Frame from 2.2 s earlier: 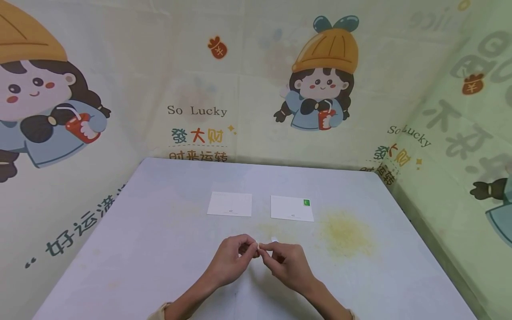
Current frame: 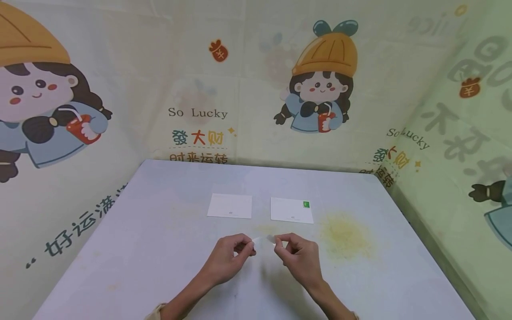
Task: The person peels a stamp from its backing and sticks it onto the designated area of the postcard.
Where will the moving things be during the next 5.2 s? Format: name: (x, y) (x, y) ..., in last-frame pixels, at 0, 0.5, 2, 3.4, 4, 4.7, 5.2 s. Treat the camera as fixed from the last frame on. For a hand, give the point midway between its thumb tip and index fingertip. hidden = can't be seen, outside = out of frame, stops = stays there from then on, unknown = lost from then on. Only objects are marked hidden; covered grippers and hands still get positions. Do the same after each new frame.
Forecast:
right hand: (274, 245) (275, 242) (273, 240) (267, 246) (259, 255) (258, 254) (262, 249)

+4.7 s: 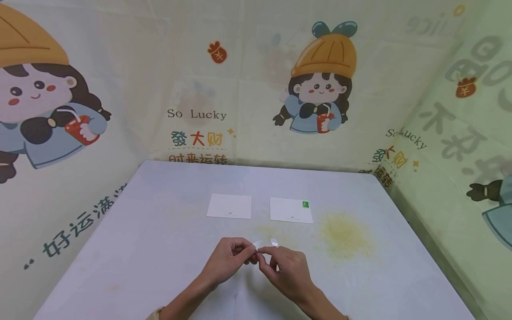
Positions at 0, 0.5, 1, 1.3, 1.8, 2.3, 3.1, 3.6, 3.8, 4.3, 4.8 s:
green postage stamp: (257, 246) (257, 247) (258, 241) (256, 237) (254, 230) (251, 223) (249, 213) (250, 208) (249, 206) (250, 201) (248, 200)
left hand: (257, 254) (254, 254) (242, 247) (233, 242) (230, 237) (228, 229) (221, 216) (219, 210) (218, 208) stops
right hand: (258, 258) (262, 252) (262, 244) (260, 239) (258, 231) (254, 224) (252, 213) (253, 208) (252, 206) (253, 202) (252, 201)

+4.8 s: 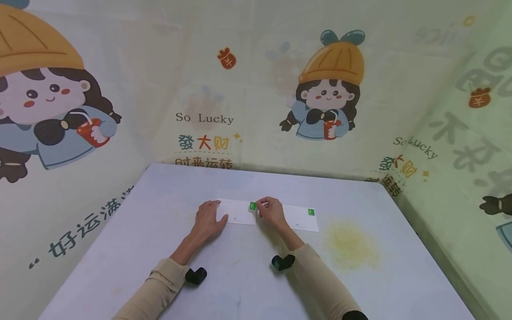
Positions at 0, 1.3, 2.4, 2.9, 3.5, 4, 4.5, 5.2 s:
right hand: (257, 206) (255, 205) (255, 206) (256, 204) (254, 206) (247, 211) (243, 213) (242, 215)

